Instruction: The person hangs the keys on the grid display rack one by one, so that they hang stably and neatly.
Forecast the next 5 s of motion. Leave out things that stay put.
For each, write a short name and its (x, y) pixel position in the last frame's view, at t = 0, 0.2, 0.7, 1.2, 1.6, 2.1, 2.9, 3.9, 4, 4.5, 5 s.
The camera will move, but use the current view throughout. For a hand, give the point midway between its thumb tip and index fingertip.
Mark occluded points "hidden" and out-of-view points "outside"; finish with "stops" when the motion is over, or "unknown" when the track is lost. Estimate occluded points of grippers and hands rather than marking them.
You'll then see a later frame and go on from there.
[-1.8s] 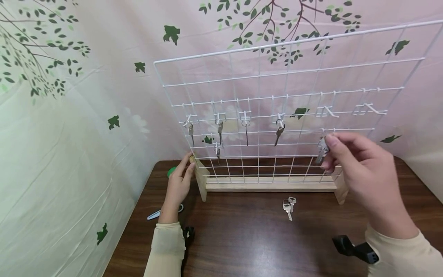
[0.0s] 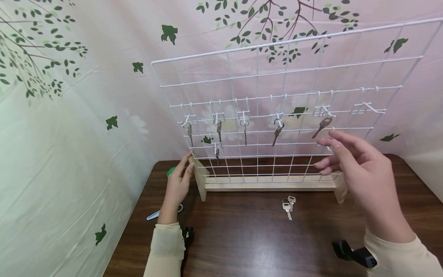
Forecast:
silver key with ring: (287, 210) (287, 210) (287, 210) (287, 209) (287, 209) (287, 209) (289, 211) (294, 185) (296, 179) (316, 168) (324, 167)
right hand: (335, 138) (324, 155) (295, 202) (292, 208) (292, 209) (292, 210) (293, 212) (297, 179) (302, 175) (323, 162) (331, 160)

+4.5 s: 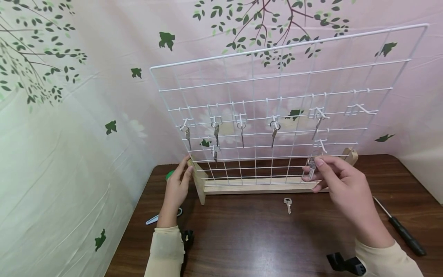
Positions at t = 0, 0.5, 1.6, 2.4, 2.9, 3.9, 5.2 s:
silver key with ring: (311, 168) (319, 167) (320, 152) stops
silver key: (288, 205) (288, 205) (288, 205) (288, 205) (295, 219) (294, 219) (287, 212)
right hand: (318, 162) (325, 160) (307, 176) (293, 204) (295, 206) (301, 221) (290, 209)

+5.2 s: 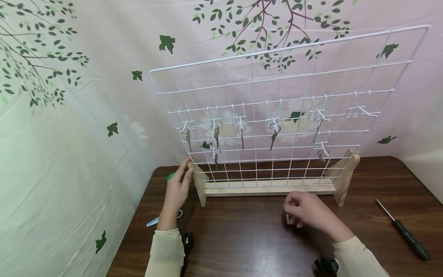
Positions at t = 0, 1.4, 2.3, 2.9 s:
silver key: (287, 215) (363, 139) (347, 124) (350, 123)
right hand: (290, 213) (378, 128) (361, 125) (362, 125)

